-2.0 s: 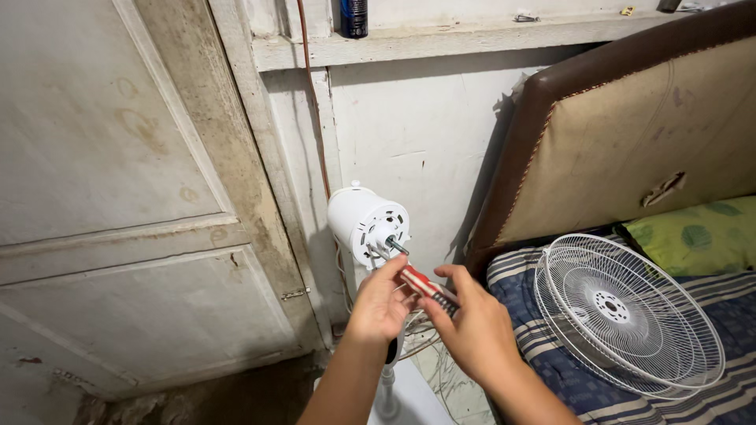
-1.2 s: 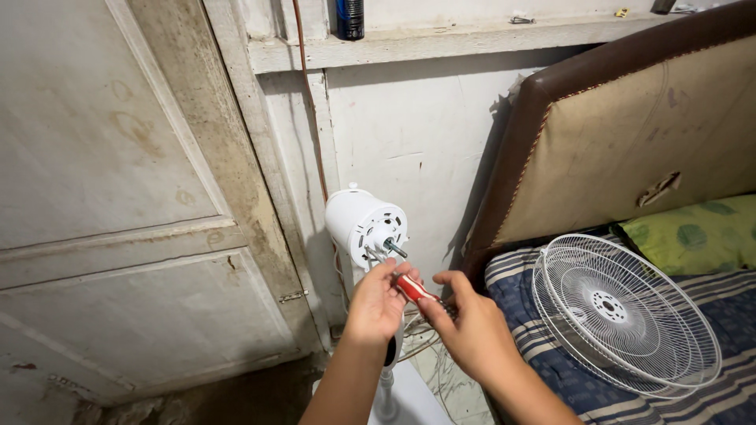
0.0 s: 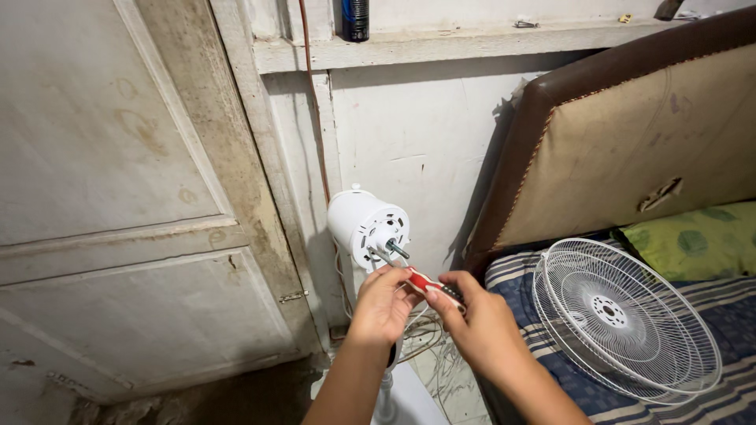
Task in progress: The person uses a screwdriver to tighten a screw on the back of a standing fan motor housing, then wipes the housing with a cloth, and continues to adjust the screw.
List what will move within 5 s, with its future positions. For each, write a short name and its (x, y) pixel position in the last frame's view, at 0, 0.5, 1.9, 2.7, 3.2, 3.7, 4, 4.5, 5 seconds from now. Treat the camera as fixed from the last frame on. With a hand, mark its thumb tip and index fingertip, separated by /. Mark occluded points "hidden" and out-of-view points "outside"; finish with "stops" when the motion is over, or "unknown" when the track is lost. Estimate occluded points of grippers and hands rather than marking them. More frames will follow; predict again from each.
screwdriver with American flag handle: (425, 286) (427, 284) (459, 322) outside outside outside (645, 389) (468, 328) (427, 311)
small metal screw: hidden (371, 250) (388, 288) (548, 405) outside hidden hidden hidden hidden
left hand: (403, 270)/(401, 267) (366, 257)/(377, 256) (380, 278)/(387, 283) outside outside (606, 367)/(617, 375) (556, 326)/(561, 329) (364, 305)/(364, 305) (358, 266)/(351, 276)
right hand: (435, 300)/(446, 289) (442, 315)/(444, 275) (474, 357)/(477, 317) outside outside outside (676, 411)/(656, 393) (498, 337)/(483, 343) (453, 321)/(437, 331)

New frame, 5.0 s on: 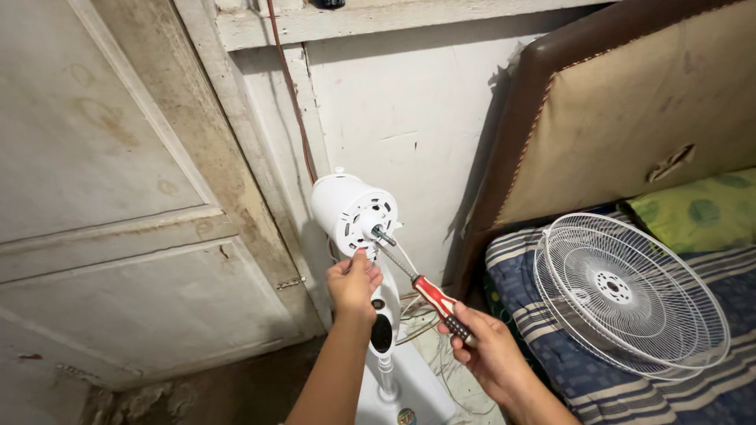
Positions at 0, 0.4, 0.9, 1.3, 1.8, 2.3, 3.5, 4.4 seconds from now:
screwdriver with American flag handle: (432, 295) (428, 288) (422, 284) (418, 275) (410, 274) (410, 272) stops
left hand: (361, 251)/(355, 260) (370, 252)/(374, 257) (387, 249)/(393, 251) (386, 247)/(392, 249) (384, 246)/(392, 245) (390, 248)/(395, 248) (393, 251)/(399, 246) (394, 255)/(400, 249)
right hand: (460, 305)/(443, 315) (452, 296)/(436, 304) (455, 286)/(436, 299) (433, 285)/(429, 280) (429, 291)/(434, 298) (421, 290)/(433, 275) (428, 288)/(448, 272) (433, 286)/(446, 279)

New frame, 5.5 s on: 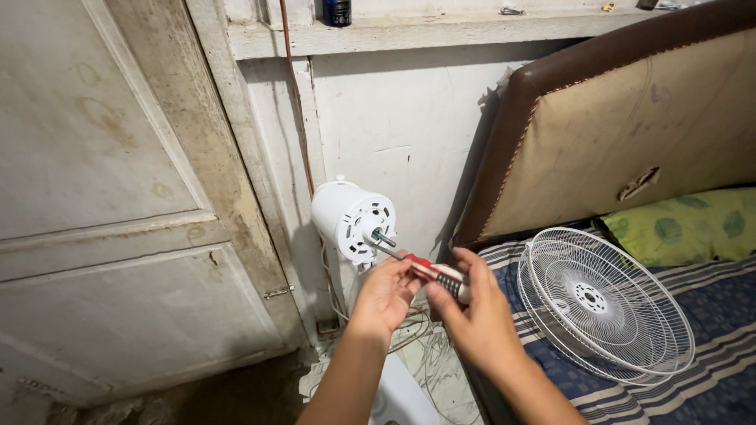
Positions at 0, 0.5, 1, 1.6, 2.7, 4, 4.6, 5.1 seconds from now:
screwdriver with American flag handle: (425, 269) (423, 275) (422, 266) (423, 267) outside (642, 338) (441, 289) (432, 286)
left hand: (406, 258)/(406, 255) (400, 266)/(405, 256) (366, 252)/(371, 249) (368, 251)/(371, 248) (580, 386)/(578, 379) (539, 285)/(544, 291) (390, 255)/(390, 250) (384, 258)/(385, 253)
right hand: (436, 290)/(460, 251) (442, 295)/(452, 284) (442, 298)/(438, 273) (449, 300)/(443, 276) outside (674, 358)/(658, 338) (476, 288)/(464, 313) (463, 282)/(450, 303)

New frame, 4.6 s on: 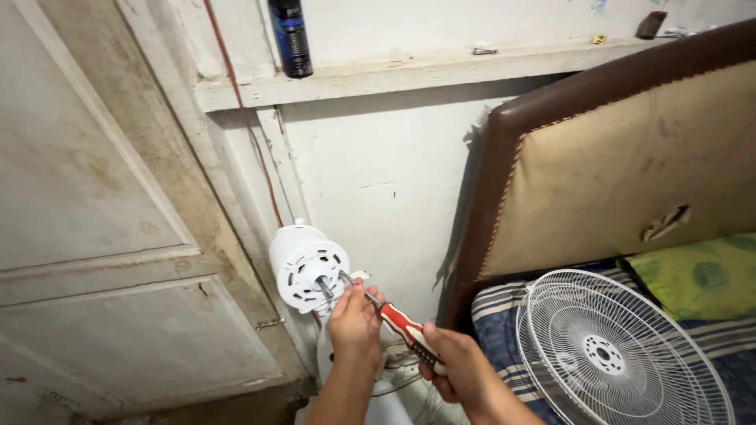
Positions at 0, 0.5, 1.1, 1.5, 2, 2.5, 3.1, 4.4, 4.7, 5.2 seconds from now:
screwdriver with American flag handle: (402, 325) (394, 320) (386, 310) (376, 303) (366, 290) (373, 285) (379, 280) (368, 300) (369, 300) (376, 296)
left hand: (357, 286)/(361, 281) (355, 289)/(359, 284) (357, 295)/(370, 287) (354, 296)/(370, 292) (351, 280)/(372, 272) (359, 278)/(378, 274) (366, 259)/(387, 268) (360, 269)/(391, 280) (360, 274)/(391, 280) (359, 275)/(395, 277)
right hand: (430, 326)/(418, 350) (418, 318)/(404, 339) (418, 310)/(396, 326) (377, 313)/(385, 306) (362, 310)/(376, 279) (372, 311)/(397, 288) (374, 301)/(391, 255) (358, 321)/(369, 275) (361, 315)/(380, 285) (379, 305)/(406, 282)

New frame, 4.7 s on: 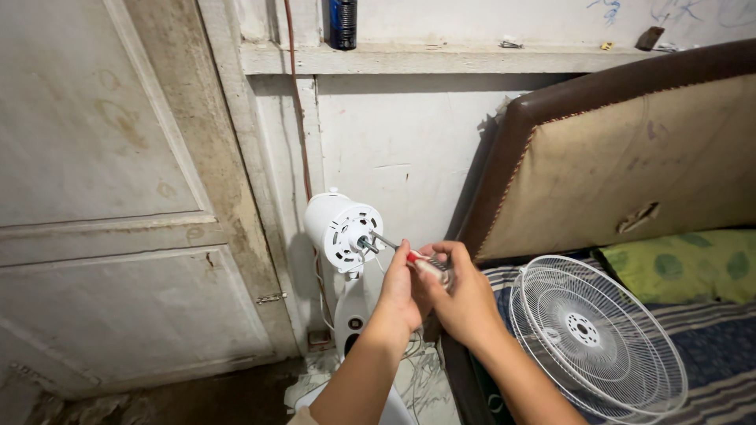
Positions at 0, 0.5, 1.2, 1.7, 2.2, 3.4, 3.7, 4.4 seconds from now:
screwdriver with American flag handle: (419, 262) (424, 259) (423, 259) (432, 251) (431, 251) (432, 253) (433, 255) (441, 260)
left hand: (403, 240)/(433, 246) (403, 242)/(435, 244) (401, 243)/(435, 241) (393, 252)/(400, 244) (386, 252)/(374, 239) (382, 248)/(369, 235) (381, 250)/(370, 237) (388, 248)/(375, 238)
right hand: (424, 272)/(437, 247) (437, 264)/(457, 245) (435, 270)/(440, 255) (447, 267)/(452, 250) (451, 279)/(448, 262) (449, 270)/(453, 247) (448, 273)/(447, 248) (460, 278)/(457, 256)

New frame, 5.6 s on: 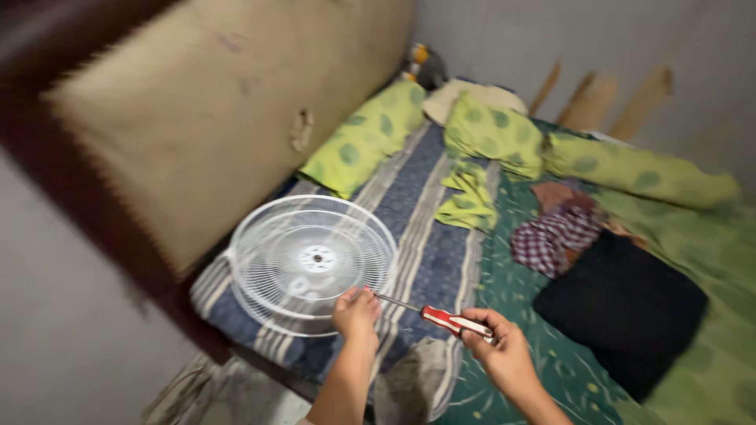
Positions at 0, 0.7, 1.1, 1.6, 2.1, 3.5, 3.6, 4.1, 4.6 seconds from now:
screwdriver with American flag handle: (444, 319) (487, 320) (423, 320) (419, 354) (391, 345) hidden hidden hidden hidden
left hand: (367, 291)/(358, 289) (404, 299)/(404, 297) (383, 287)/(388, 289) (343, 333)/(339, 327) (305, 354)/(306, 348) outside outside outside outside
right hand: (464, 334)/(462, 318) (505, 331)/(503, 319) (440, 340)/(435, 323) (410, 348)/(407, 369) (386, 346)/(388, 348) outside outside outside outside

